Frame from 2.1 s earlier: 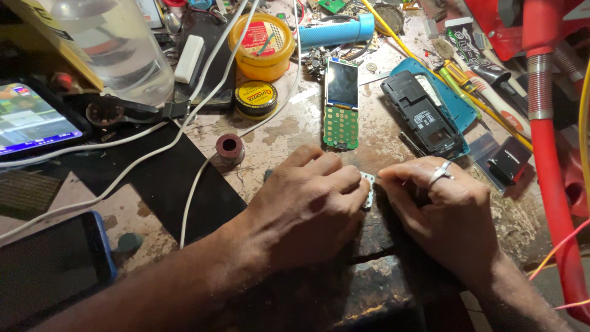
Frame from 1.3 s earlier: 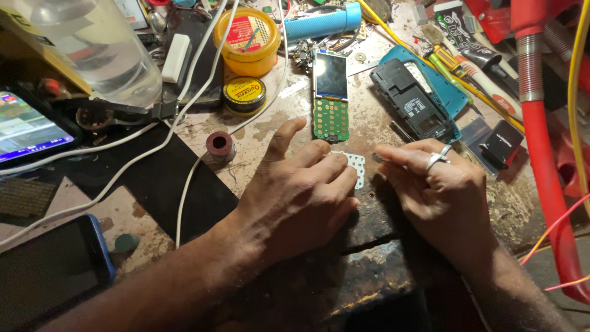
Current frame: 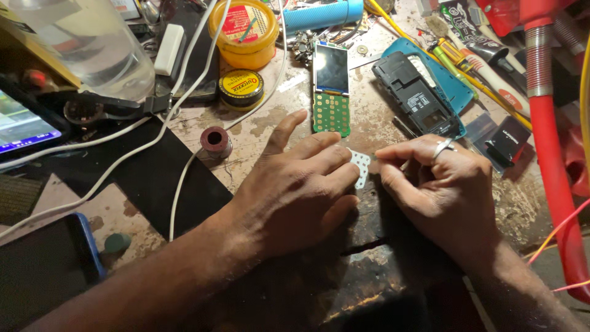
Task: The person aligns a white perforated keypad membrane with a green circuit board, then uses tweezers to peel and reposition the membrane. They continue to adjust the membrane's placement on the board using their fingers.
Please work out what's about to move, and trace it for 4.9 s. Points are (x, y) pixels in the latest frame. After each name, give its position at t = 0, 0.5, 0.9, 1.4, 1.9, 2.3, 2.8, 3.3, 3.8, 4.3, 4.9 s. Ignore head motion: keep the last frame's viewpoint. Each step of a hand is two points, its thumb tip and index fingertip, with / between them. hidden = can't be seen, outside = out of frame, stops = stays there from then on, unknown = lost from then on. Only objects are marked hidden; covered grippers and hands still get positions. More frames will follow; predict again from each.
left hand: (349, 203)/(344, 182) (352, 208)/(347, 186) (351, 205)/(345, 188) (352, 203)/(347, 189) (354, 206)/(357, 181) stops
right hand: (386, 167)/(386, 154) (383, 179)/(381, 162) (381, 178)/(380, 164) (382, 178)/(380, 165) (382, 176)/(382, 166) (386, 174)/(386, 165) (387, 174)/(387, 162) stops

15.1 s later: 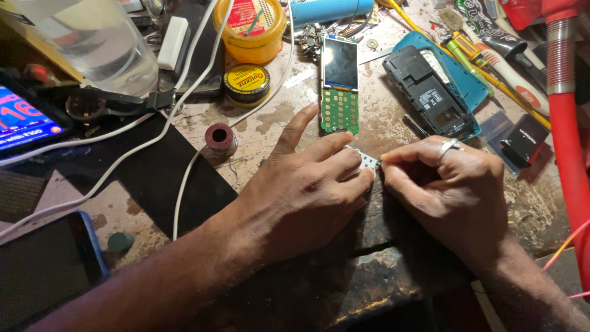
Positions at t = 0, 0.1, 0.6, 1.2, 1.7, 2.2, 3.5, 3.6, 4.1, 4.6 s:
white perforated keypad membrane: (367, 162) (367, 161) (369, 162) (372, 162) (375, 162) (377, 163) (383, 163) (384, 163) stops
small dark blade piece: hidden hidden hidden hidden hidden (394, 154) hidden hidden (408, 150) (404, 155)
left hand: (354, 192)/(362, 176) (354, 193)/(360, 178) (358, 193)/(362, 178) (359, 192)/(364, 177) (364, 193)/(368, 178) (365, 196)/(367, 181) (369, 191)/(368, 181) (370, 191)/(371, 181) (375, 192)/(374, 182) (376, 193)/(377, 182)
right hand: (389, 168)/(391, 157) (388, 169)/(389, 159) (393, 168)/(394, 158) (394, 169)/(396, 157) (398, 169)/(398, 162) (405, 164)/(403, 151) (409, 165)/(411, 155) (409, 167)/(410, 151) (415, 156)/(417, 140) (409, 168)/(413, 156)

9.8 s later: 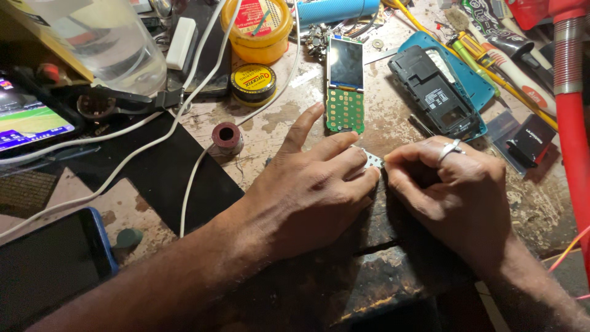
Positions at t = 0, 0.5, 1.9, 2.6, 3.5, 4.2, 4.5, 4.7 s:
white perforated keypad membrane: (372, 161) (371, 162) (374, 161) (367, 167) (367, 167) (364, 166) (375, 176) (375, 176)
left hand: (359, 189)/(365, 176) (361, 190)/(368, 173) (357, 189)/(370, 173) (354, 172)/(365, 170) (355, 165)/(368, 148) (340, 152)/(355, 107) (337, 148)/(359, 95) (317, 142)/(321, 63)
right hand: (392, 168)/(395, 156) (391, 163)/(393, 153) (398, 164)/(398, 155) (409, 154)/(416, 145) (409, 161)/(411, 147) (417, 154)/(426, 135) (419, 154)/(425, 126) (411, 167)/(408, 155)

